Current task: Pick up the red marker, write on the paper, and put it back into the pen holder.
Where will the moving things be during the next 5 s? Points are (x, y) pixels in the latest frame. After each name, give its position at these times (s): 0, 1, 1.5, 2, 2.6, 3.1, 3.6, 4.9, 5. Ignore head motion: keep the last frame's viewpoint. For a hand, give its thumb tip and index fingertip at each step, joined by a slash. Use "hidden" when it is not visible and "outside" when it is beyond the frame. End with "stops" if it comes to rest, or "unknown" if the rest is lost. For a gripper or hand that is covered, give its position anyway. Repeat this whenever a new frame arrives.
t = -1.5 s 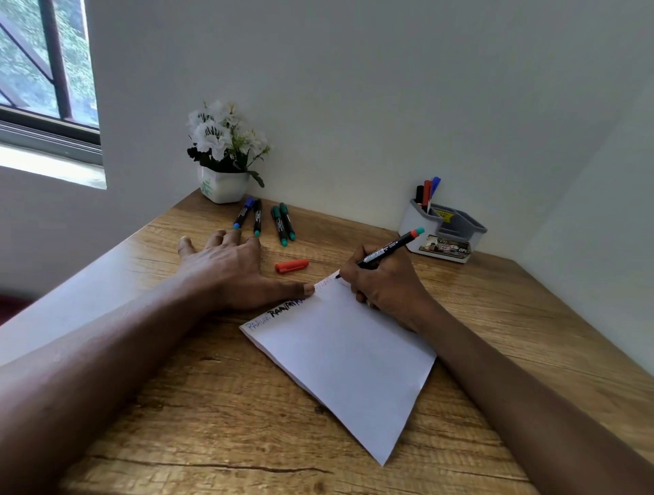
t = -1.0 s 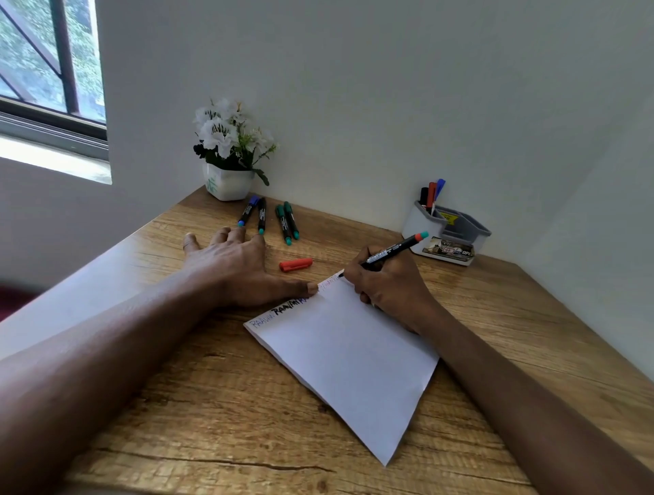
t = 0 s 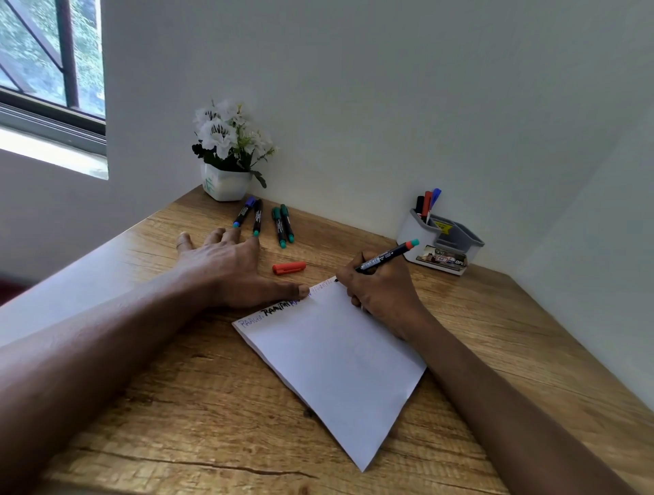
red marker with black barrel: (380, 259) (383, 258) (422, 261) (409, 265) (390, 268) (367, 267) (366, 272) (496, 206) (504, 201)
red marker cap: (288, 267) (288, 267) (288, 267) (294, 269) (313, 254) (309, 258) (317, 258) (524, 184) (532, 180)
left hand: (305, 288)/(256, 238) (305, 287)/(256, 240) (305, 279)/(265, 241) (300, 268)/(306, 256) (307, 255)/(318, 247) (315, 261)/(323, 253) (318, 237)/(329, 255) (310, 274)/(297, 252) (310, 275)/(297, 251)
right hand: (340, 272)/(349, 278) (342, 271)/(351, 275) (373, 254)/(373, 257) (373, 248)/(351, 257) (358, 261)/(349, 258) (361, 245)/(332, 255) (351, 238)/(364, 300) (496, 200)/(540, 168) (506, 199)/(544, 166)

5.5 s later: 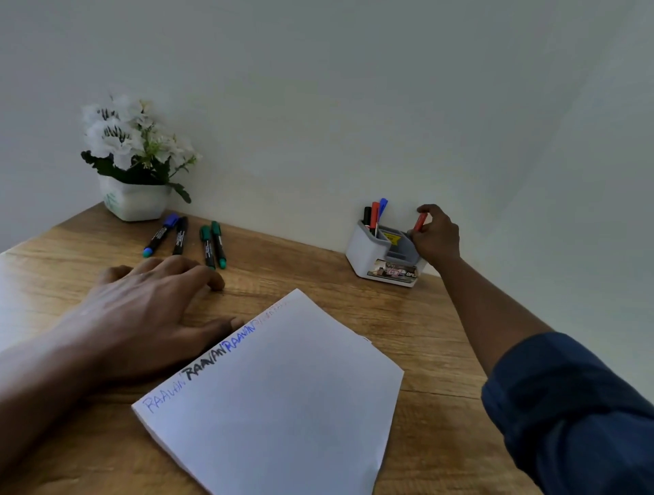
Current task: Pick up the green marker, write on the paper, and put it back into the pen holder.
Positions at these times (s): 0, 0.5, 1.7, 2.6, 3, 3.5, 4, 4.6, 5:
green marker with black barrel: (219, 246) (219, 246) (227, 244) (284, 314) (276, 314) (292, 298) (304, 332) (336, 307) (322, 344)
green marker cap: (216, 229) (216, 229) (224, 223) (251, 292) (235, 288) (226, 258) (209, 297) (200, 299) (200, 299)
left hand: (242, 317)/(228, 277) (244, 317)/(230, 277) (240, 319)/(227, 277) (238, 285)/(231, 266) (239, 296)/(248, 285) (216, 255)/(217, 245) (209, 291)/(196, 284) (237, 321)/(187, 253) (233, 327)/(189, 257)
right hand: (409, 234)/(417, 213) (423, 237)/(427, 197) (219, 232)/(234, 226) (267, 302)/(259, 306) (252, 302)/(235, 291) (275, 287)/(258, 274) (287, 283)/(273, 281) (295, 271)/(285, 302) (272, 313)/(244, 329)

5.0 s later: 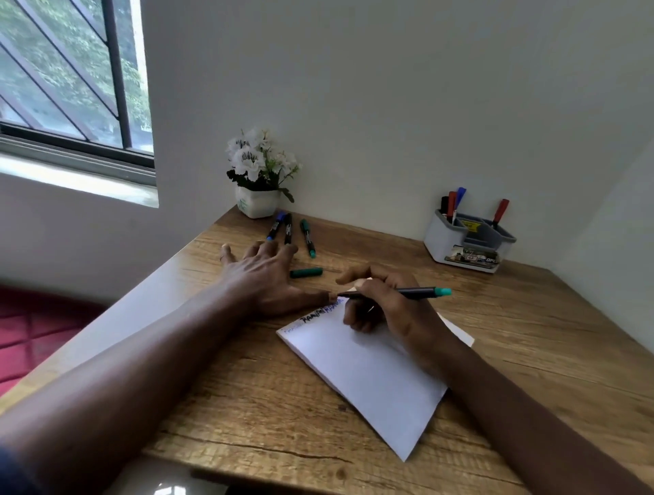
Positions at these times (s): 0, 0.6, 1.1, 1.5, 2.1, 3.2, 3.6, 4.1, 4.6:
green marker with black barrel: (396, 294) (353, 309) (352, 314) (352, 316) (356, 317) (359, 313) (363, 310) (361, 308) (410, 250)
left hand: (331, 291)/(296, 243) (325, 291)/(295, 251) (324, 291)/(295, 252) (325, 290)/(296, 251) (327, 291)/(297, 254) (327, 293)/(297, 251) (326, 292)/(295, 251) (328, 291)/(295, 252) (317, 264)/(299, 244)
right hand: (360, 280)/(340, 290) (300, 332)/(306, 334) (293, 339)/(305, 343) (294, 340)/(302, 341) (300, 339)/(305, 340) (302, 332)/(310, 336) (306, 328)/(314, 333) (310, 322)/(316, 329) (370, 234)/(347, 243)

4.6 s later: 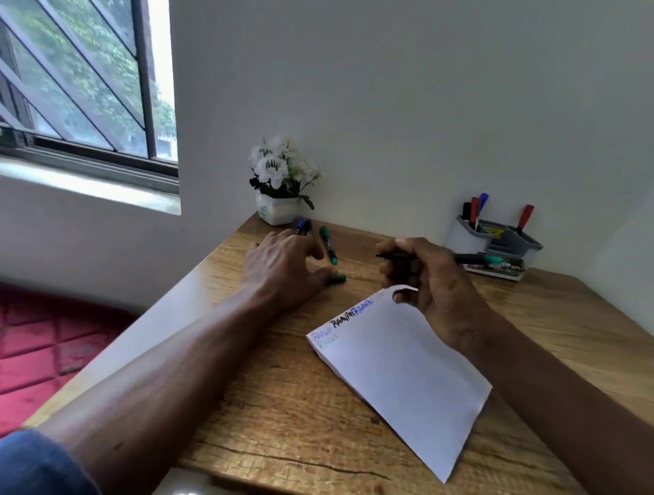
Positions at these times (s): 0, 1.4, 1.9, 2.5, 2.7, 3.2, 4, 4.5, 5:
green marker with black barrel: (439, 258) (412, 273) (408, 273) (426, 267) (445, 258) (571, 192) (515, 228) stops
green marker cap: (335, 279) (370, 270) (365, 271) (431, 234) (463, 234) (592, 166) (516, 219) stops
left hand: (342, 271)/(323, 251) (359, 269)/(362, 266) (353, 269)/(358, 268) (361, 298)/(319, 251) (360, 300)/(318, 255) (361, 298)/(323, 257) (363, 296)/(326, 251) (361, 299)/(323, 252) (357, 300)/(322, 255)
right hand: (398, 242)/(374, 251) (392, 265)/(386, 270) (383, 259)/(378, 268) (429, 253)/(419, 241) (448, 248)/(466, 218) (576, 195)/(598, 151) (520, 230)/(523, 233) (406, 234)/(407, 237) (323, 238)/(330, 233)

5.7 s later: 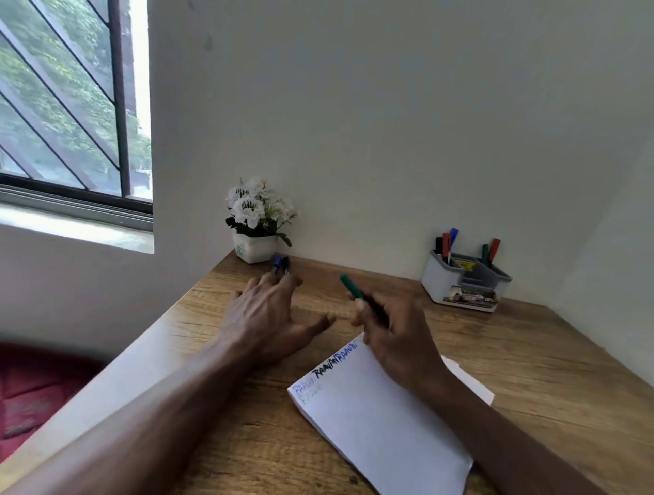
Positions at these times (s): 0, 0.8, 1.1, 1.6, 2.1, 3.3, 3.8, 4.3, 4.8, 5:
green marker with black barrel: (372, 304) (400, 302) (389, 311) (396, 324) (411, 318) (378, 360) stops
green marker cap: (350, 286) (313, 298) (316, 311) (324, 326) (319, 327) stops
left hand: (337, 317)/(305, 279) (307, 296)/(317, 282) (311, 320)/(311, 301) (326, 320)/(317, 304) (329, 346)/(293, 295) (323, 358)/(292, 298) stops
right hand: (358, 300)/(348, 305) (389, 289)/(382, 318) (380, 299)/(369, 293) (391, 318)/(361, 301) (379, 285)/(366, 315) (332, 379)/(342, 381) (331, 379)/(342, 383) (333, 376)/(344, 381) stops

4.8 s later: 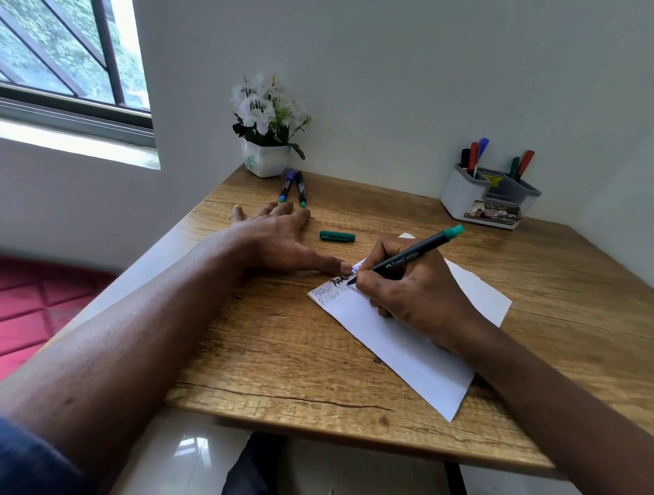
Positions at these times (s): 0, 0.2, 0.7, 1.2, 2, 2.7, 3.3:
green marker with black barrel: (408, 255) (409, 253) (411, 250) (413, 249) (429, 244) (441, 245) (441, 244)
green marker cap: (337, 237) (337, 237) (337, 237) (337, 237) (337, 237) (346, 227) (357, 226)
left hand: (344, 264)/(308, 209) (343, 265)/(308, 209) (344, 265)/(309, 210) (345, 265)/(308, 210) (345, 262)/(308, 210) (349, 230)/(350, 223) (357, 218)/(366, 229)
right hand: (354, 274)/(366, 280) (355, 273)/(366, 279) (357, 270)/(369, 277) (359, 268)/(368, 275) (377, 251)/(378, 260) (403, 229)/(387, 229) (407, 228)/(395, 227)

